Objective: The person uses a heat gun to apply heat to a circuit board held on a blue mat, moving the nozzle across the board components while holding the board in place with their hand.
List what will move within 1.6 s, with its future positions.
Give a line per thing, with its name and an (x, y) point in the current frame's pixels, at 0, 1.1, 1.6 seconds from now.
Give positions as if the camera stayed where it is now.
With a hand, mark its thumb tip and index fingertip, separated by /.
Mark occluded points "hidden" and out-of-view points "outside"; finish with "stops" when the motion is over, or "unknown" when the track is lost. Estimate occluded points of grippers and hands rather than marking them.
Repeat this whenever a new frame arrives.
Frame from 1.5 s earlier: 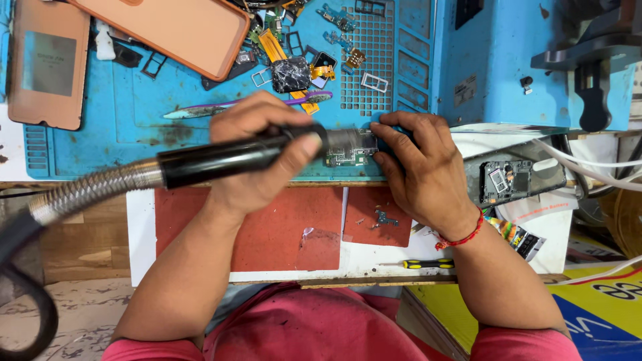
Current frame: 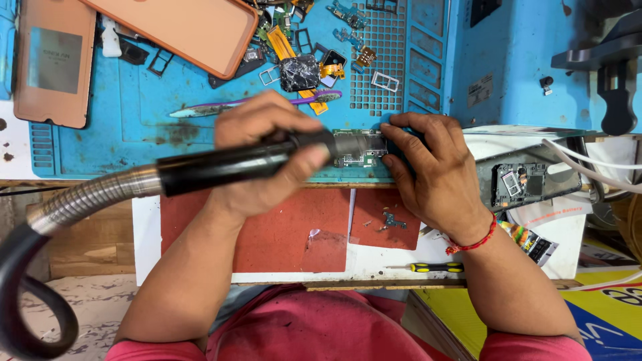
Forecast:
left hand: (323, 155)/(316, 129) (320, 155)/(309, 129) (312, 131)/(304, 117)

